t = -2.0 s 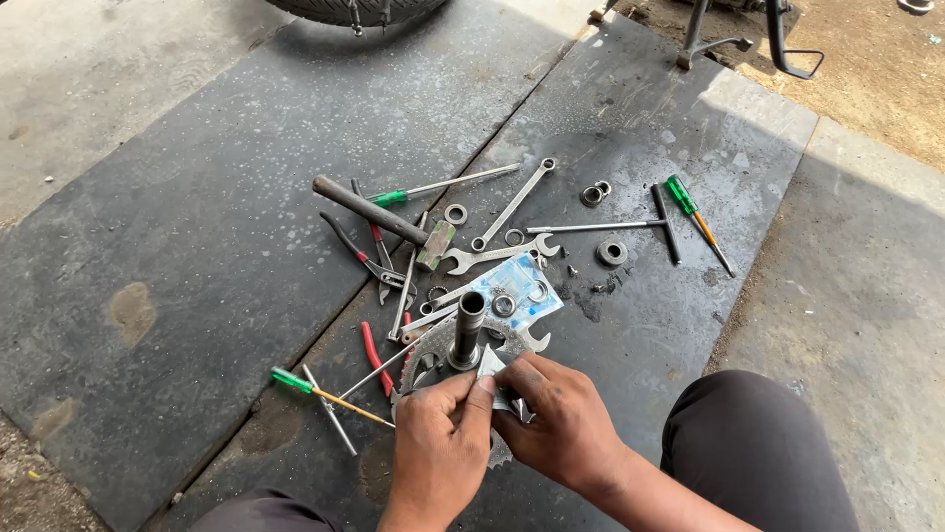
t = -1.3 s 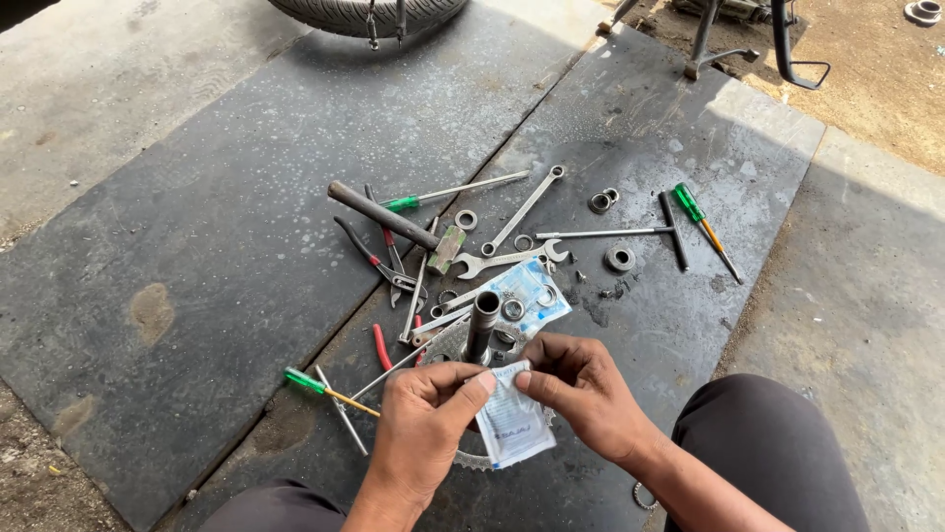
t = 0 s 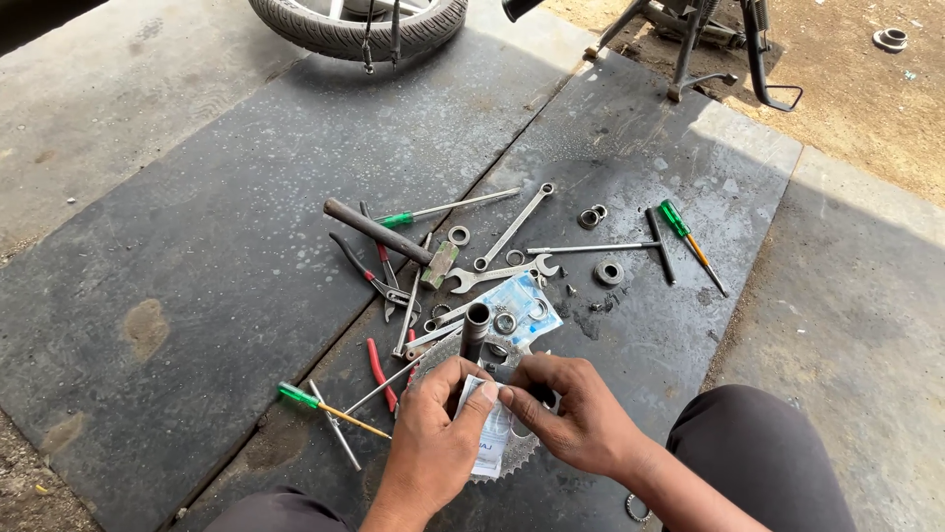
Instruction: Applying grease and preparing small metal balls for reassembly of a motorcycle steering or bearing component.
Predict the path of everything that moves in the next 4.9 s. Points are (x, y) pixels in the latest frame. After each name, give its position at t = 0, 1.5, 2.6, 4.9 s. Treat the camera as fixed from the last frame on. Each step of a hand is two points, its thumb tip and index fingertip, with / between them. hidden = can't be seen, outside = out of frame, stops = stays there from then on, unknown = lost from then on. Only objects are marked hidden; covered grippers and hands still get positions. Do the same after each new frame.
white Bajaj grease sachet: (484, 429) (248, 369) (198, 404) hidden
long screwdriver with green handle and yellow shaft: (340, 414) (340, 414) (559, 306) hidden
left hand: (491, 384)/(488, 393) (195, 346)/(217, 341) (161, 362)/(161, 362) (756, 452)/(744, 448)
right hand: (504, 394)/(525, 401) (365, 501)/(362, 488) (461, 345)/(464, 351) unknown

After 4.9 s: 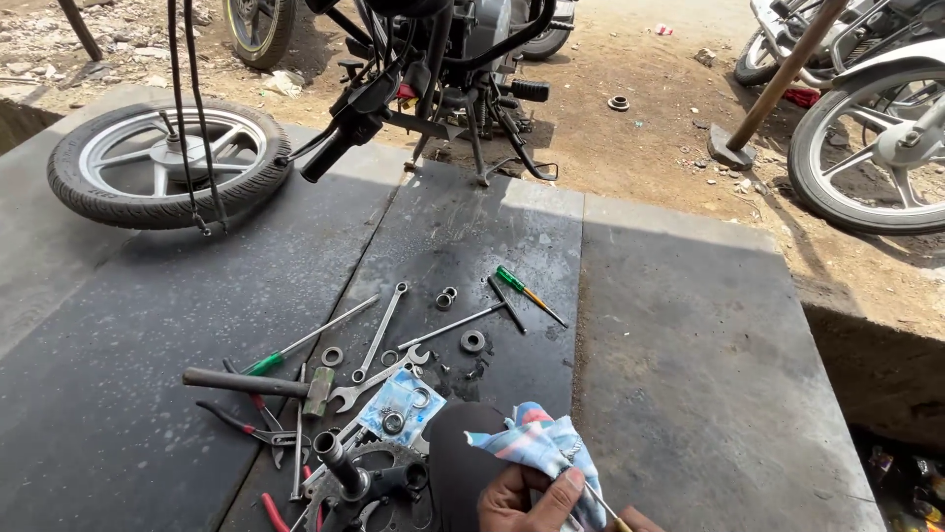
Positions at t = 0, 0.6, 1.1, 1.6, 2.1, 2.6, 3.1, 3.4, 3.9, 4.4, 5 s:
long screwdriver with green handle and yellow shaft: hidden hidden (686, 500) (625, 506) (679, 505) (716, 444) (730, 458) (736, 458) (734, 525) outside (792, 527)
blue and pink checked cloth: (543, 451) (552, 469) (543, 464) (543, 465) (556, 476) (546, 474) (546, 474) (543, 473) (527, 473) (513, 475) (519, 483)
left hand: (575, 479)/(568, 479) (575, 478)/(558, 503) (551, 485)/(549, 469) (560, 500)/(563, 466) (562, 515)/(568, 476) (551, 511)/(554, 473) (549, 509)/(553, 473) (545, 508)/(549, 471) (527, 489)/(528, 459) (530, 483)/(518, 490) (518, 471)/(508, 490)

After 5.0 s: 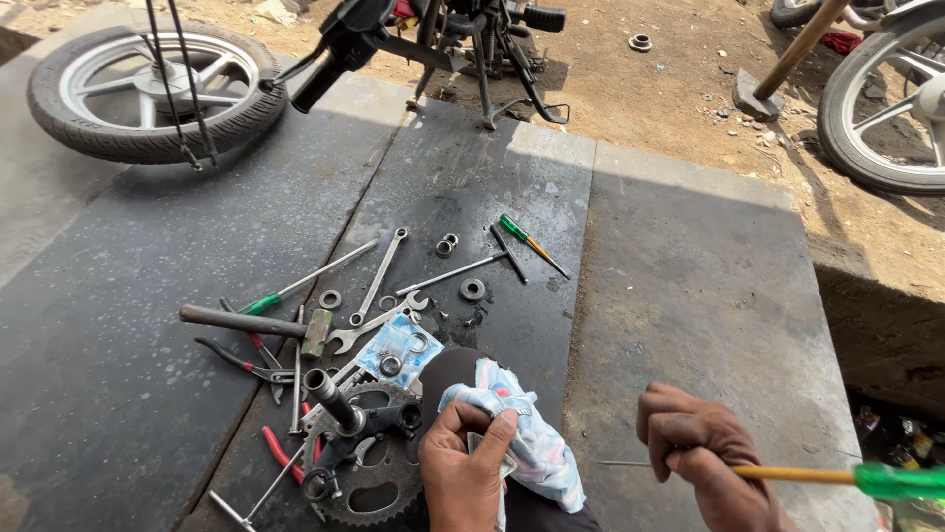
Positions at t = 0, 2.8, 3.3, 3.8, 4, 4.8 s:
white Bajaj grease sachet: hidden (259, 496) (268, 486) (290, 506) (324, 508) (357, 458)
long screwdriver with green handle and yellow shaft: (790, 474) (601, 520) (601, 520) (514, 408) (482, 366) (345, 383)
left hand: (514, 414)/(502, 432) (235, 428)/(247, 442) (240, 429)/(252, 441) (289, 470)/(285, 451) (323, 472)/(323, 458) (340, 424)/(343, 424)

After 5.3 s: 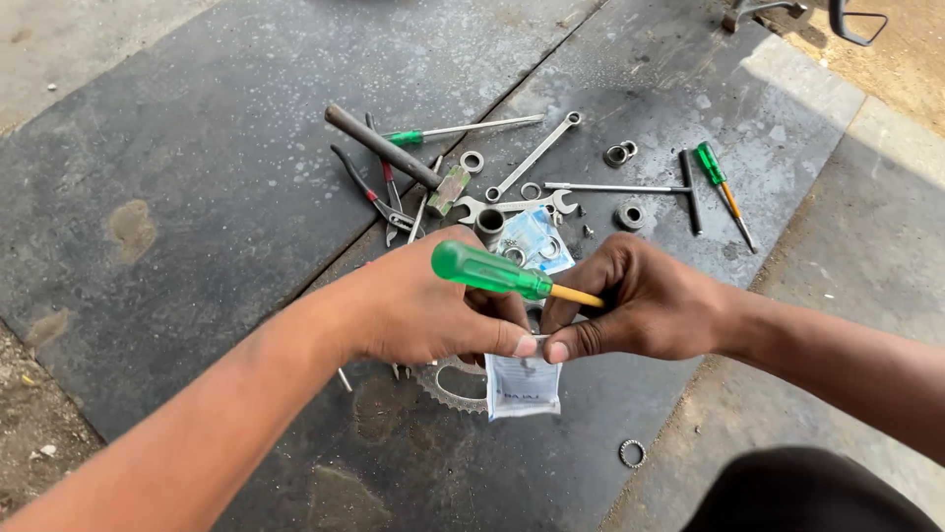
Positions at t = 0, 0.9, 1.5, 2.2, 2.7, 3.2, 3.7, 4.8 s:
white Bajaj grease sachet: (523, 378) (496, 412) (440, 376) (427, 360) (434, 366) (495, 435) (447, 395) (452, 436)
long screwdriver with green handle and yellow shaft: (555, 291) (490, 322) (589, 306) (639, 342) (634, 371) (675, 341) (685, 363) (460, 445)
left hand: (529, 357)/(515, 350) (490, 372)/(493, 379) (435, 331)/(450, 339) (436, 333)/(449, 336) (446, 337)/(457, 339) (500, 402)/(506, 402) (461, 371)/(473, 359) (481, 429)/(492, 422)
right hand: (554, 362)/(549, 356) (498, 377)/(507, 379) (517, 349)/(529, 372) (526, 332)/(508, 336) (504, 364)/(495, 345) (547, 292)/(552, 296) (529, 354)/(515, 341) (500, 416)/(496, 393)

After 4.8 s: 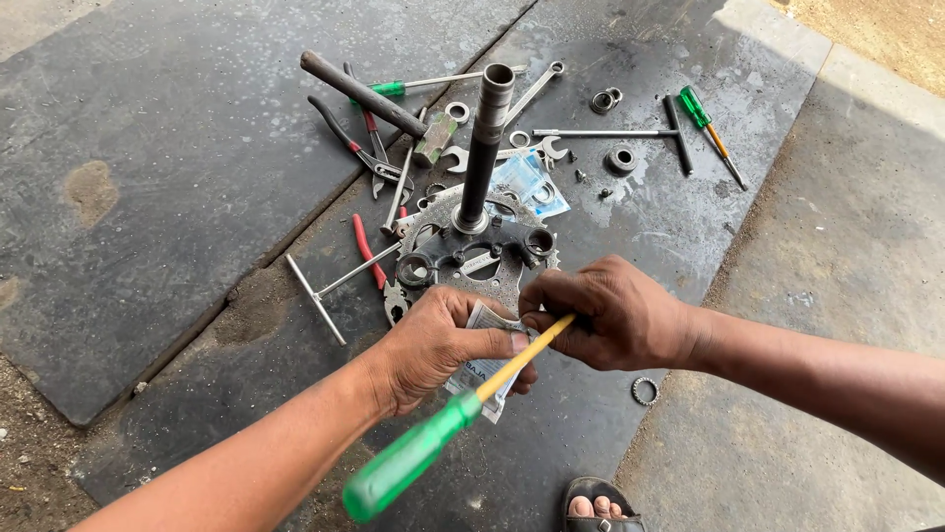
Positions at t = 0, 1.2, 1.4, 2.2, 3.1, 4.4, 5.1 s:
white Bajaj grease sachet: (489, 364) (423, 344) (407, 322) (477, 379) (495, 363) (490, 289) (487, 291)
long screwdriver with green handle and yellow shaft: (495, 381) (536, 358) (530, 370) (538, 362) stops
left hand: (525, 346)/(533, 345) (460, 338)/(459, 341) (432, 301)/(437, 305) (501, 354)/(514, 364) (506, 336)/(515, 346) (507, 298)/(502, 293) (507, 298)/(498, 296)
right hand: (541, 340)/(535, 313) (554, 365)/(565, 362) (565, 372)/(579, 374) (520, 349)/(509, 337) (527, 295)/(514, 308) (517, 311)/(511, 293) (522, 300)/(508, 285)

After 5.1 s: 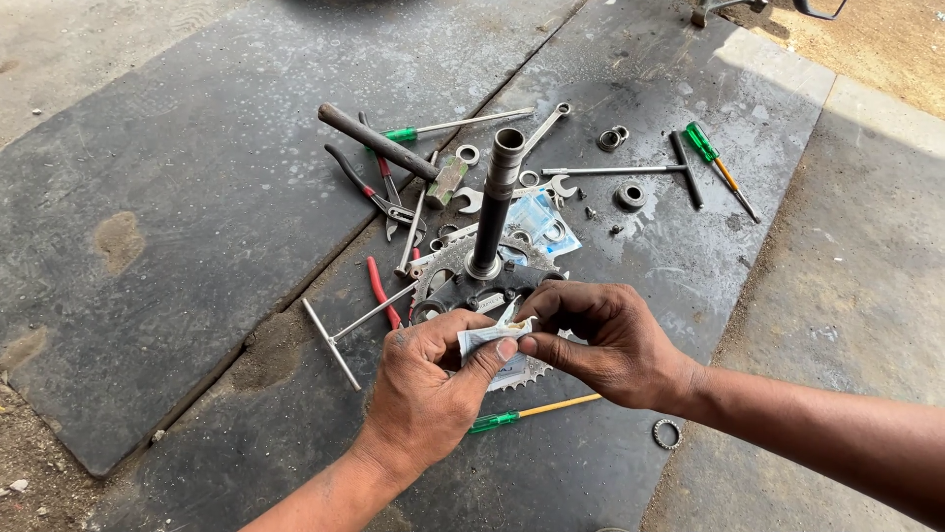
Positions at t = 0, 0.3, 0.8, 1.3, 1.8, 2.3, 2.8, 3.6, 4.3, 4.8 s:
white Bajaj grease sachet: (495, 338) (494, 351) (490, 365) (438, 377) (430, 410) (437, 401) (438, 399) (407, 408) (407, 410) (409, 401)
black steering stem with fork clamp: (490, 226) (490, 226) (490, 226) (490, 226) (490, 226) (493, 229) (486, 227) (473, 251) (476, 249) (468, 249)
left hand: (514, 345)/(506, 342) (508, 336)/(506, 332) (499, 335)/(504, 341) (445, 351)/(453, 352) (440, 375)/(443, 383) (448, 367)/(451, 381) (451, 364)/(453, 380) (418, 374)/(420, 384) (417, 377)/(418, 382) (421, 368)/(425, 384)
right hand: (529, 348)/(516, 331) (522, 341)/(509, 328) (511, 341)/(493, 334) (549, 305)/(525, 284) (541, 292)/(493, 256) (536, 292)/(497, 239) (540, 312)/(502, 256) (507, 271)/(476, 199) (540, 292)/(482, 258) (511, 351)/(486, 269)

